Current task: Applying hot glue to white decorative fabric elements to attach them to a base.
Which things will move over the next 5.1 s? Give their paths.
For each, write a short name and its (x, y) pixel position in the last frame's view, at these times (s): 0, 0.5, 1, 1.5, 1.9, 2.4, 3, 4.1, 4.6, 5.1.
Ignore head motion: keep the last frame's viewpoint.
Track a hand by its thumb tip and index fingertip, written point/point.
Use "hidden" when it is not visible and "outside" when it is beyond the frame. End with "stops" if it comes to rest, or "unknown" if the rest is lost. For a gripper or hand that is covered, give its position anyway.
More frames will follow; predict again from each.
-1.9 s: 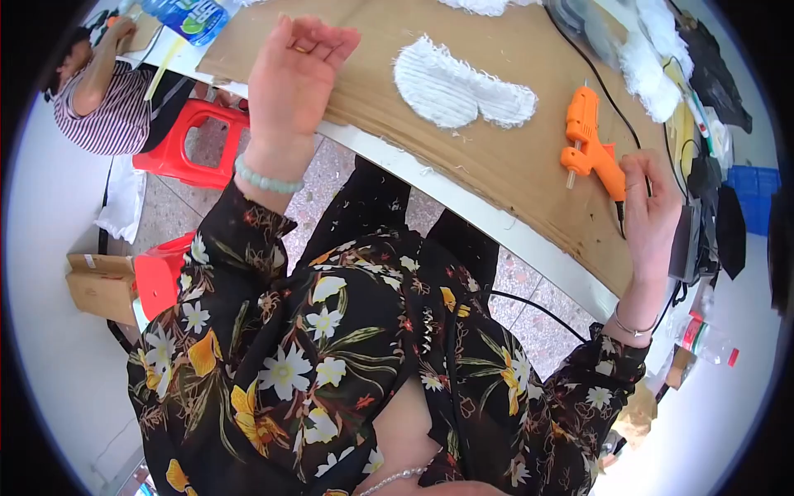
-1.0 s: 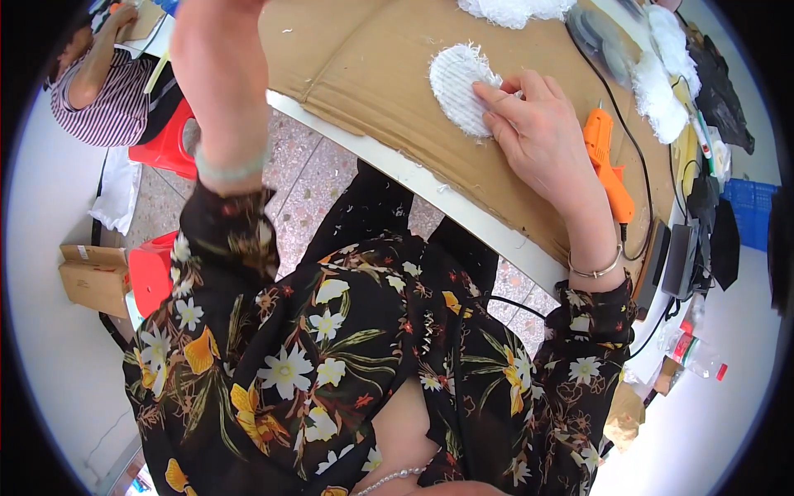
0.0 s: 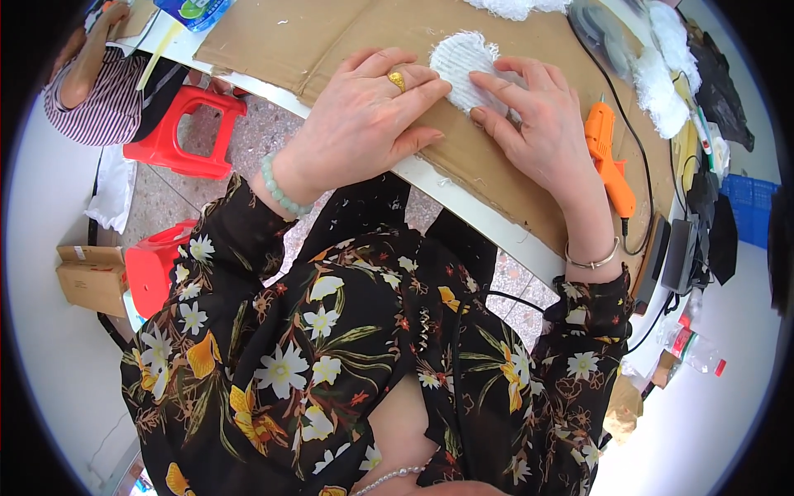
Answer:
orange hot glue gun: (604, 154) (604, 154) (597, 155) (619, 146) (633, 168) (612, 169) (609, 165) (602, 173) (585, 160) (586, 160)
white wing-shaped fabric piece: (474, 74) (484, 80) (500, 89) stops
left hand: (427, 130)/(444, 83) (448, 142)/(460, 97) (445, 133)/(453, 92) (435, 133)/(450, 92) (468, 146)/(497, 107) (498, 118)/(502, 109) (488, 120)/(504, 110) (498, 99)/(514, 97) (497, 95)/(516, 96) (504, 93)/(523, 94)
right hand: (486, 111)/(482, 78) (508, 103)/(507, 76) (609, 194)/(615, 149) (623, 174)/(628, 145) (624, 201)/(610, 169) (605, 200)/(588, 176) (600, 194)/(586, 180) (592, 206)/(588, 186) (573, 195)/(569, 180) (573, 193)/(570, 172)

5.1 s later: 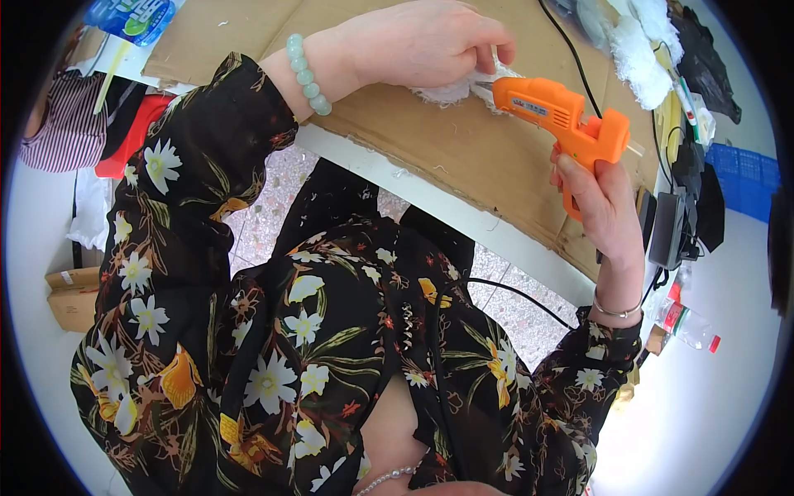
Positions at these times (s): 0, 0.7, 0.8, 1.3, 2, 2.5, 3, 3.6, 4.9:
orange hot glue gun: (572, 124) (673, 174) (676, 168) (645, 122) (620, 92) (590, 70) (591, 62) (598, 60) (591, 40)
white wing-shaped fabric piece: (459, 89) (475, 81) (477, 80) (430, 67) (430, 67) (430, 67) (456, 58) (426, 30) (432, 6)
left hand: (474, 57)/(497, 58) (468, 89)/(483, 62) (480, 74)/(490, 64) (494, 68)/(489, 58) (484, 61)/(483, 51) (486, 44)/(487, 44) (479, 67)/(486, 49) (435, 169)/(497, 127) (458, 151)/(493, 93)
right hand: (561, 162)/(556, 141) (659, 202)/(641, 187) (661, 195)/(648, 174) (626, 116)/(618, 101) (599, 84)/(578, 72) (559, 67)/(546, 57) (558, 54)/(544, 41) (565, 54)/(554, 41) (558, 33)/(547, 18)

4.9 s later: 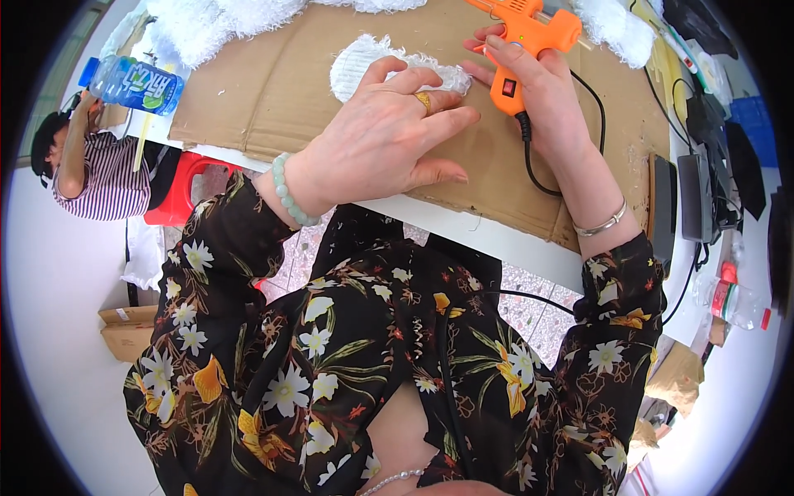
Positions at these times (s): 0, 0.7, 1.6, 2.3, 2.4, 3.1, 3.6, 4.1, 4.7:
orange hot glue gun: (525, 30) (517, 33) (531, 32) (514, 30) (513, 30) (513, 32) (516, 39) (563, 28) (517, 43)
white wing-shaped fabric piece: (397, 64) (391, 73) (397, 56) (395, 55) (396, 54) (403, 50) (401, 58) (420, 63) (454, 59)
left hand: (459, 175)/(468, 116) (426, 220)/(430, 160) (431, 162)/(431, 94) (427, 188)/(418, 118) (429, 185)/(419, 111) (431, 143)/(422, 87) (334, 32)/(340, 14) (389, 99)/(378, 75) (431, 122)/(429, 83)
right hand: (495, 40)/(485, 32) (492, 49)/(477, 40) (491, 44)/(478, 37) (487, 48)/(474, 43) (487, 48)/(474, 43) (486, 48)/(473, 46) (489, 56)/(474, 50) (543, 57)/(524, 38) (500, 83)/(501, 78)

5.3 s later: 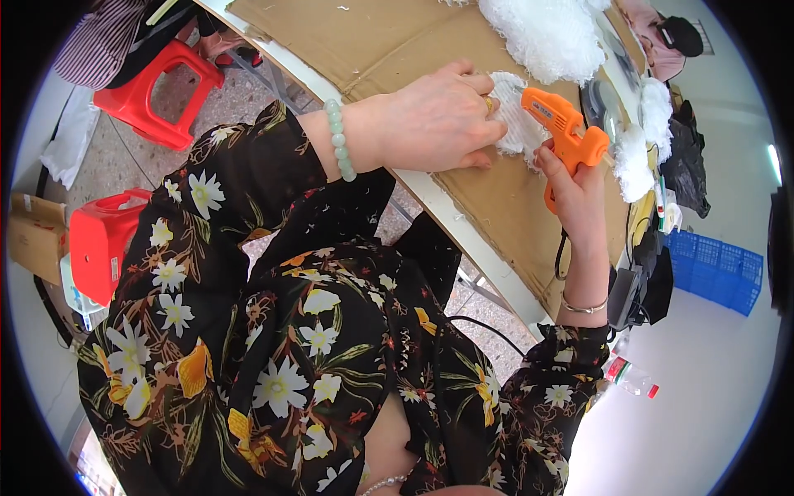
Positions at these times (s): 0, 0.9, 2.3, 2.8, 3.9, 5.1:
orange hot glue gun: (567, 133) (565, 129) (551, 143) (557, 140) (604, 169) (578, 143)
white wing-shaped fabric piece: (516, 119) (518, 122) (500, 127) (510, 132) (514, 126) (507, 128)
left hand: (475, 157)/(483, 128) (477, 159)/(485, 132) (486, 50)/(487, 42) (491, 76)/(483, 64) (462, 48)/(490, 52) (479, 79)/(515, 84)
right hand: (541, 152)/(545, 143) (539, 148)/(542, 145) (531, 170)/(536, 152) (533, 162)/(535, 165) (574, 176)/(567, 164) (542, 143)/(543, 134)

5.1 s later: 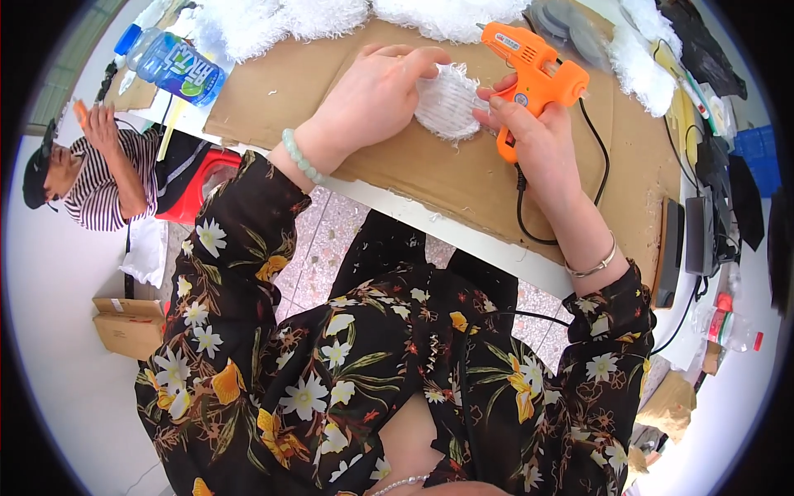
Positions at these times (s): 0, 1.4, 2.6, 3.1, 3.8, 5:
orange hot glue gun: (536, 74) (501, 78) (494, 76) (491, 72) (501, 82) (504, 87)
left hand: (406, 74)/(441, 57) (379, 117)/(400, 85) (370, 132)/(403, 96) (395, 136)/(428, 102) (411, 144)/(423, 104) (444, 192)/(458, 140)
right hand: (497, 97)/(498, 87) (482, 112)/(483, 87) (476, 112)/(477, 94) (472, 110)/(474, 90) (482, 115)/(485, 90) (481, 121)/(484, 92)

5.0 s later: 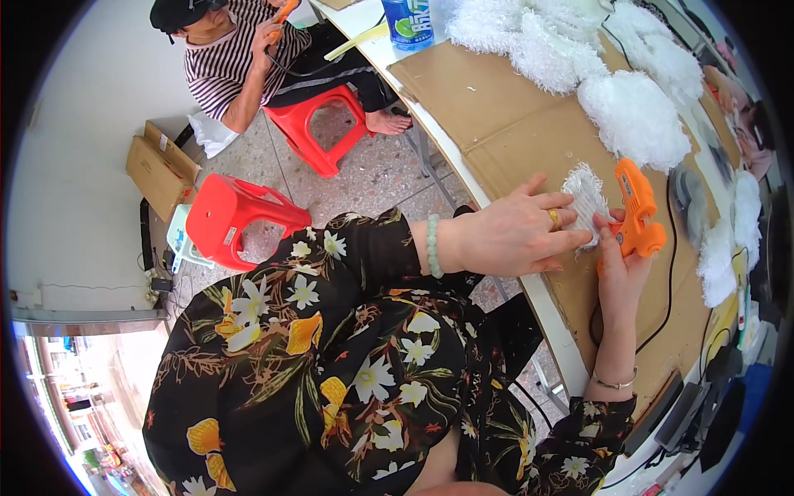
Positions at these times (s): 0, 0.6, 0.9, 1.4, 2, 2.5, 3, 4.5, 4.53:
orange hot glue gun: (636, 213) (651, 215) (701, 258) (630, 274) (616, 264) (617, 270) (621, 284) (652, 296) (648, 292)
white wing-shaped fabric piece: (587, 205) (588, 211) (595, 221) (583, 219) (581, 213) (582, 217) (584, 226) stops
left hand: (550, 264)/(586, 235) (554, 245)/(582, 217) (546, 202)/(571, 179) (541, 208)/(570, 193) (545, 197)/(574, 193) (549, 206)/(579, 201) stops
right hand: (606, 228)/(620, 205) (616, 228)/(626, 209) (666, 264)/(673, 237) (607, 307)/(607, 284) (592, 294)/(595, 275) (590, 301)/(598, 285) (594, 314)/(607, 293) (627, 321)/(632, 308) (626, 319)/(631, 305)

